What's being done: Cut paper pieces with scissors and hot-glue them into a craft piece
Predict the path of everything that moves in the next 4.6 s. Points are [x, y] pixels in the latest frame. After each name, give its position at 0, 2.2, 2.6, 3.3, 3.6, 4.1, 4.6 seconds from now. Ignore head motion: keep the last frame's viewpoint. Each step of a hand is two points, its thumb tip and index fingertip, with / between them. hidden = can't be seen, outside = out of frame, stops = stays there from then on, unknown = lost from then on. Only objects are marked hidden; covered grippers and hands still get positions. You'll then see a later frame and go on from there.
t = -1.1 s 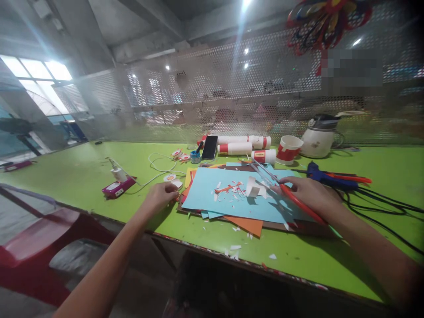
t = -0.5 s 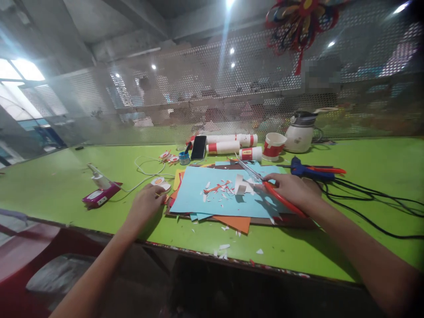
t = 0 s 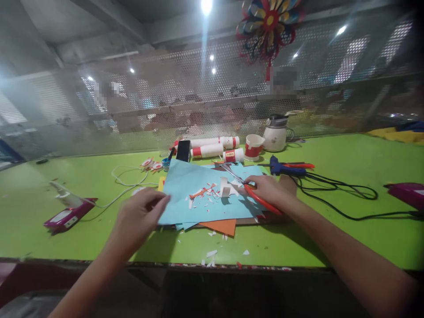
red-handled scissors: [247, 188] [283, 155] [272, 158] [266, 161] [259, 164] [256, 169] [255, 169]
light blue paper sheet: [207, 194] [217, 199] stops
curved white paper cup scrap: [227, 187] [253, 168] [258, 191] [258, 191] [258, 191] hidden hidden
left hand: [170, 197]/[169, 200] [242, 152]/[242, 155] [242, 182]/[241, 178] [227, 173]/[223, 175] [226, 177]/[224, 174] [228, 171]/[225, 173] [228, 169]/[227, 170]
right hand: [241, 187]/[245, 185] [274, 149]/[270, 153] [264, 156]/[261, 156] [255, 160]/[256, 163] [250, 165]/[251, 166] [249, 170]/[249, 170] [251, 176]/[249, 169]

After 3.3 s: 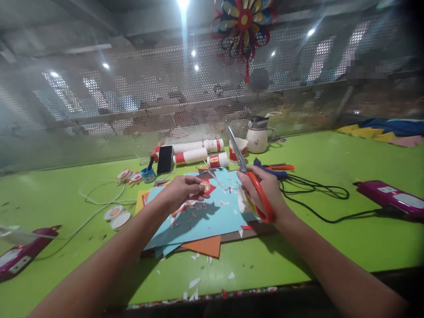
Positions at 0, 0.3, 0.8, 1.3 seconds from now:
red-handled scissors: [248, 174] [241, 176] [238, 181] [237, 183]
right hand: [236, 174]/[238, 175] [232, 179]/[233, 178] [231, 184]/[231, 182] [233, 190]/[231, 182]

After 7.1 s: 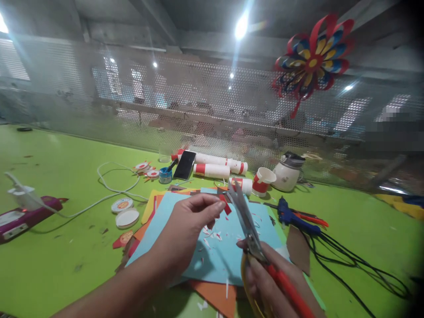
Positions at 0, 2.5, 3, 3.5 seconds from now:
red-handled scissors: [255, 247] hidden hidden [244, 253]

